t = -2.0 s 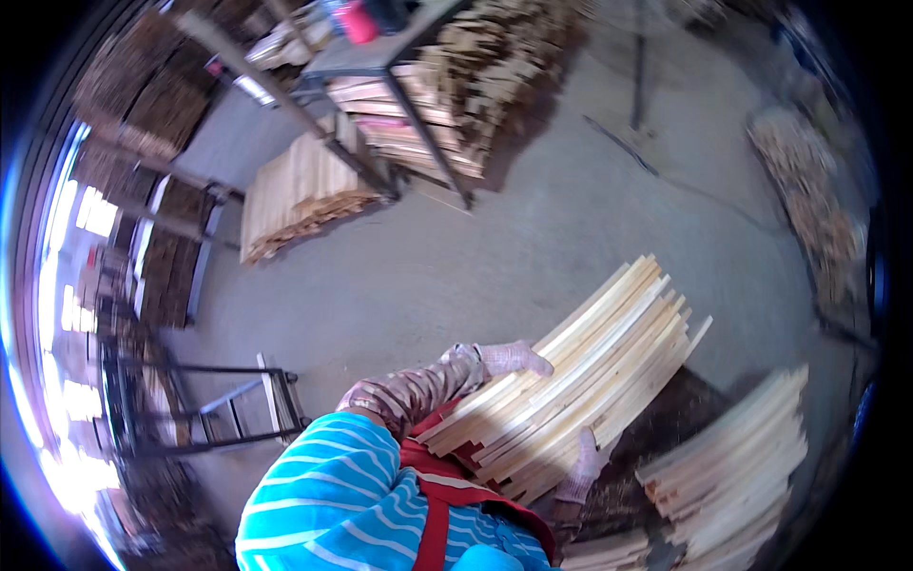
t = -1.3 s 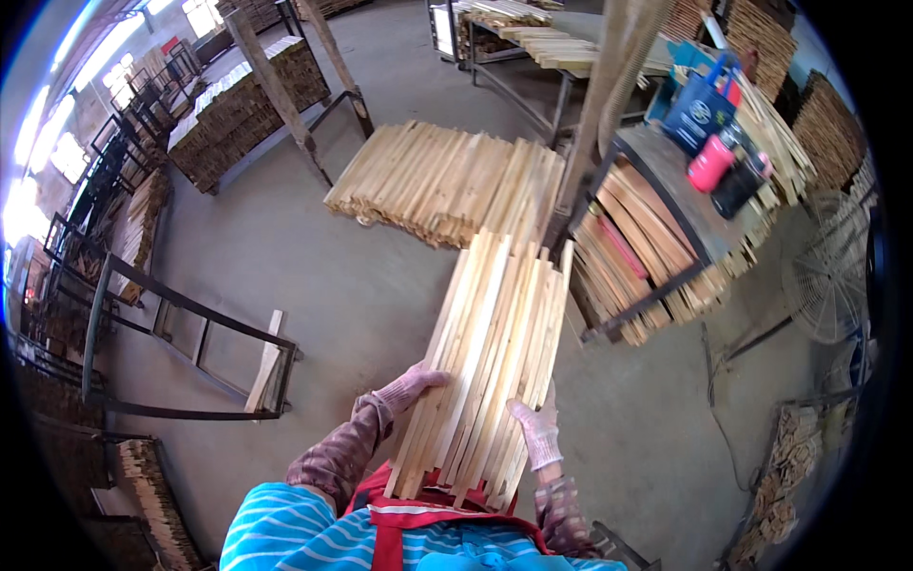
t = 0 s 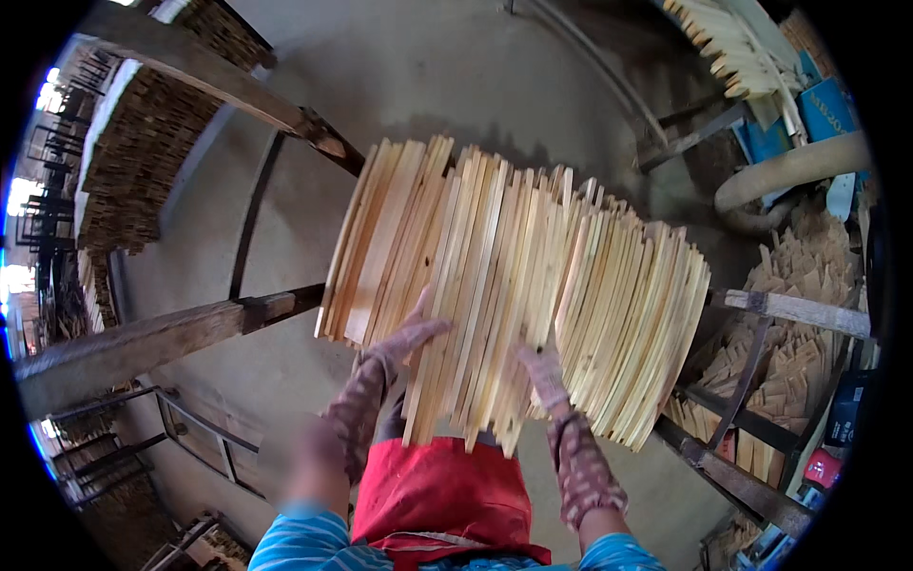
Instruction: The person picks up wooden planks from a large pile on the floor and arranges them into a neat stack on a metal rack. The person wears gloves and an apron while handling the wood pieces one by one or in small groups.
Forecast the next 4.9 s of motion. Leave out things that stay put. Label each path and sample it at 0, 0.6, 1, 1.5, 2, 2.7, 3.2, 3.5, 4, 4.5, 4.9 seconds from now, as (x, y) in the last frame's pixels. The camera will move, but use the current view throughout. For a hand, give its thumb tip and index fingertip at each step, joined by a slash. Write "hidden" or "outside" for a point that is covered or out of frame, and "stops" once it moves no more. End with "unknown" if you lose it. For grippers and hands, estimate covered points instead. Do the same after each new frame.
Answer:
bundle of narrow wooden planks: (485, 300) (488, 279) (483, 264) (483, 264) (482, 273) (497, 277) (493, 275) (496, 280) (491, 284) (489, 291) (494, 284)
pale whitish wooden plank: hidden hidden hidden hidden (472, 265) (627, 324) (638, 334) stops
left hand: (447, 324)/(436, 304) (409, 281)/(402, 270) (379, 265)/(362, 257) (369, 267)/(361, 263) (439, 326)/(421, 307) (446, 328)/(432, 306) (450, 307)/(430, 287) (452, 298)/(432, 284) (446, 299)/(419, 281) (452, 299)/(424, 280) (457, 294)/(429, 280)
right hand: (512, 344)/(538, 315) (515, 327)/(542, 318) (502, 241)/(515, 212) (500, 182)/(502, 171) (486, 217)/(488, 222) (611, 281)/(632, 281) (526, 303)/(555, 286) (536, 313)/(550, 301) (537, 320)/(539, 299) (556, 338)/(554, 326) (517, 323)/(529, 320)

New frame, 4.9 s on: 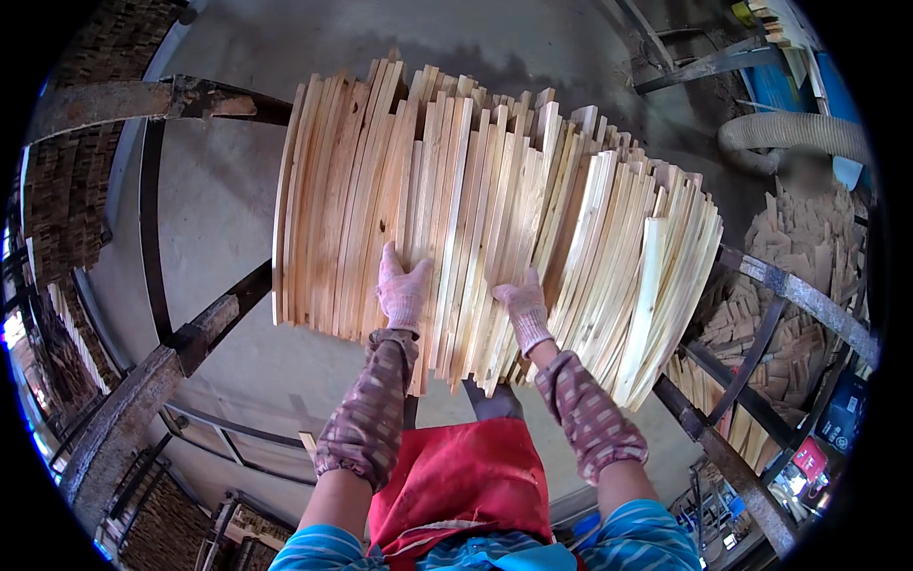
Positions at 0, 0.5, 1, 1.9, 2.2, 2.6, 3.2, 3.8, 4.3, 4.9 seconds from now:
bundle of narrow wooden planks: (471, 243) (447, 251) (322, 207) (328, 208) (309, 194) stops
pale whitish wooden plank: (645, 307) (645, 307) (645, 307) (645, 307) (645, 307) (645, 307) (645, 307) (627, 305) (637, 320) (608, 270)
wide pinkish wooden plank: hidden hidden hidden (335, 198) (361, 207) (502, 225) (567, 226) (559, 240) (570, 260) (559, 262)
left hand: (426, 260)/(391, 244) (398, 271)/(364, 250) (263, 214)/(257, 208) (319, 225)/(282, 207) (355, 189)/(317, 164) (343, 183)/(307, 161) (306, 173)/(273, 161) (520, 262)/(491, 235) (514, 258)/(511, 252) (507, 245)/(504, 247)
right hand: (502, 287)/(515, 281) (482, 316)/(491, 298) (363, 275)/(377, 249) (333, 230)/(400, 203) (379, 239)/(426, 218) (495, 277)/(546, 248) (522, 261)/(569, 233) (609, 368)/(626, 361) (608, 380)/(588, 363) (547, 379)/(548, 356)

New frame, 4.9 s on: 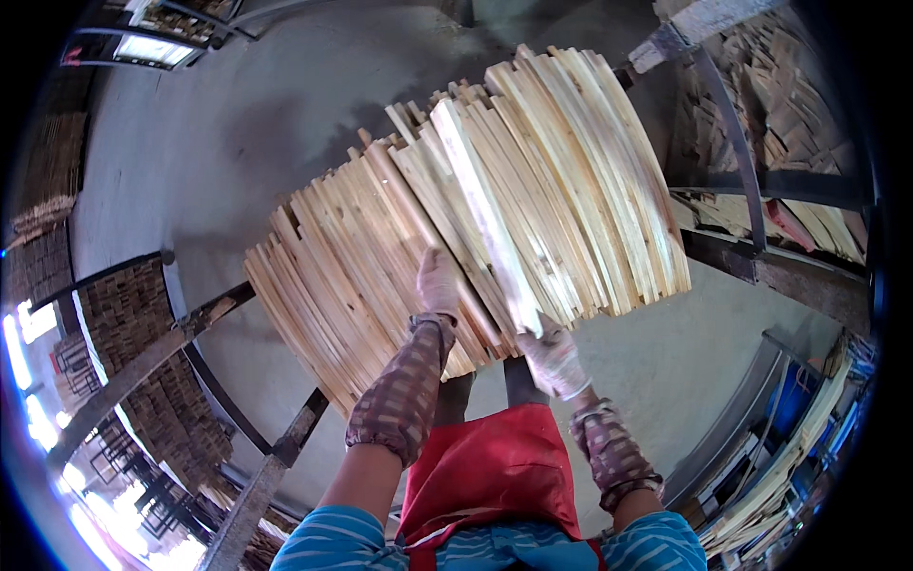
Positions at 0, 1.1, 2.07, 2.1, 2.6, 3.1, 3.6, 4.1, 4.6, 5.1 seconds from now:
pale whitish wooden plank: (488, 214) (437, 249) (372, 269) (376, 267) (363, 277) stops
wide pinkish wooden plank: (432, 250) (418, 250) (418, 250) (418, 250) (406, 257) (400, 255) (404, 255) (420, 238) (444, 260) (423, 246)
left hand: (437, 252)/(441, 254) (439, 255)/(435, 244) (389, 283)/(376, 276) (394, 279)/(376, 272) (443, 263)/(444, 253) (437, 267)/(440, 255) (440, 268)/(442, 255) (456, 271)/(451, 258) (451, 247)/(419, 234) (454, 254)/(421, 236)
right hand: (519, 336)/(517, 314) (501, 335)/(518, 300) (476, 299)/(477, 264) (476, 300)/(479, 263) (492, 302)/(486, 265) (491, 305)/(493, 264) (491, 303)/(492, 267) (480, 307)/(482, 272) stops

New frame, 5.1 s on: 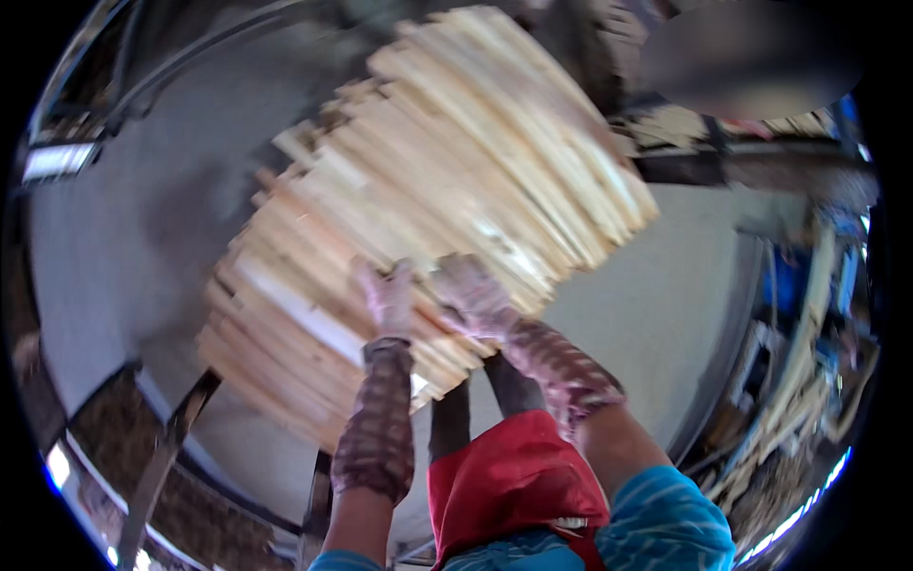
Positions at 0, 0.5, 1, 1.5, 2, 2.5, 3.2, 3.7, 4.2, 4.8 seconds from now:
wide pinkish wooden plank: (364, 271) (377, 270) (374, 284) (376, 286) (366, 277) stops
left hand: (402, 265)/(362, 258) (382, 280)/(380, 267) (377, 288)/(380, 276) (374, 289)/(374, 275) (390, 287)/(387, 283) (377, 290)/(369, 281) (407, 280)/(401, 275) (425, 270)/(381, 272) (417, 268)/(397, 270) (430, 266)/(385, 271)
right hand: (444, 314)/(433, 275) (454, 303)/(441, 270) (457, 300)/(441, 273) (455, 300)/(441, 272) (444, 316)/(441, 272) (444, 309)/(440, 270) (450, 321)/(447, 286) (486, 357)/(501, 329) (511, 325)/(498, 325) (481, 305)/(505, 267)

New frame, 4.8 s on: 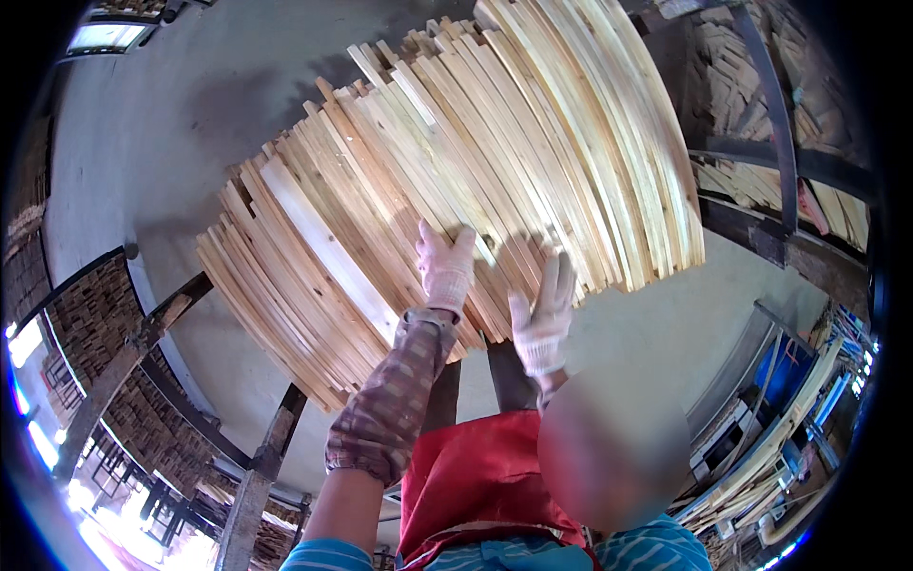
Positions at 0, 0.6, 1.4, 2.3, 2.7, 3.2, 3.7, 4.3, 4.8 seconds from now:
pale whitish wooden plank: (328, 253) (328, 253) (328, 253) (328, 253) (328, 253) (326, 260) (447, 227) (557, 250) (515, 183)
bundle of pale wooden slats: (468, 188) (468, 188) (476, 196) (443, 194) (441, 200) (448, 192) stops
left hand: (472, 231)/(420, 221) (478, 235)/(425, 223) (460, 239)/(425, 224) (418, 263)/(401, 258) (391, 268)/(366, 260) (368, 288)/(323, 282) (481, 290)/(464, 266) (519, 299)/(499, 270) (417, 240)/(381, 230)
right hand: (514, 290)/(551, 260) (496, 251)/(531, 214) (533, 304)/(571, 281) (508, 316)/(526, 309) (544, 269)/(539, 266) (550, 263)/(550, 249) (477, 352)/(498, 283) (548, 332)/(573, 282) (505, 216)/(518, 185)

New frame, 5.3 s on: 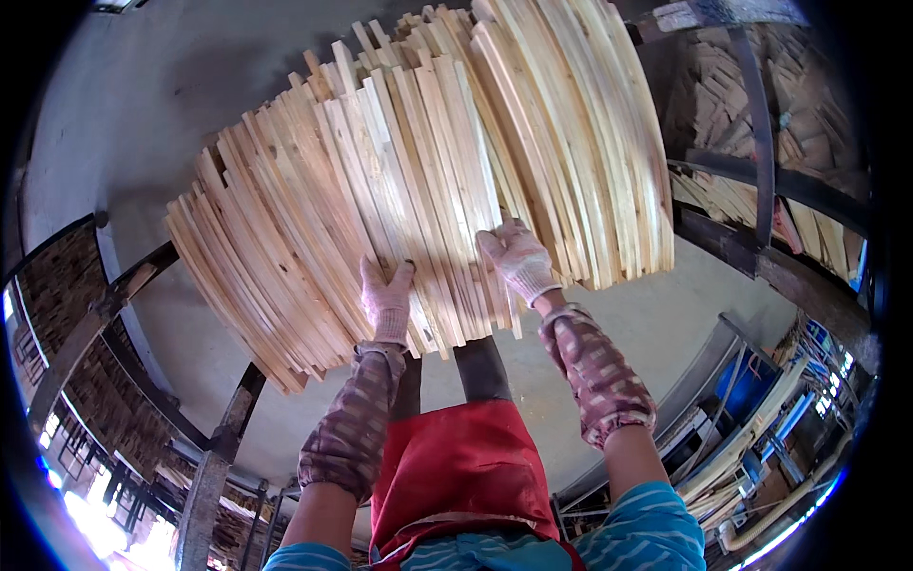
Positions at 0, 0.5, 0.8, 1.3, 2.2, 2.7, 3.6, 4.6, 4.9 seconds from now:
bundle of pale wooden slats: (425, 207) (427, 208) (426, 206) (426, 212) (430, 203) (426, 201) (447, 243) (639, 167) (608, 139)
thin light wooden slat: (511, 150) (524, 152) (517, 159) (531, 157) (527, 172) (509, 167) (491, 211) (651, 99) (657, 128)
left hand: (410, 267)/(366, 256) (407, 267)/(363, 256) (406, 265)/(367, 254) (412, 267)/(367, 254) (421, 263)/(379, 252) (416, 248)/(397, 237) (412, 294)/(381, 274) (566, 220)/(528, 191) (587, 213)/(561, 179)
right hand: (484, 237)/(495, 229) (538, 267)/(545, 237) (528, 275)/(535, 247) (541, 235)/(553, 202) (536, 238)/(540, 218) (499, 225)/(522, 204) (497, 277)/(529, 247) (698, 173)/(688, 154) (669, 150)/(659, 154)

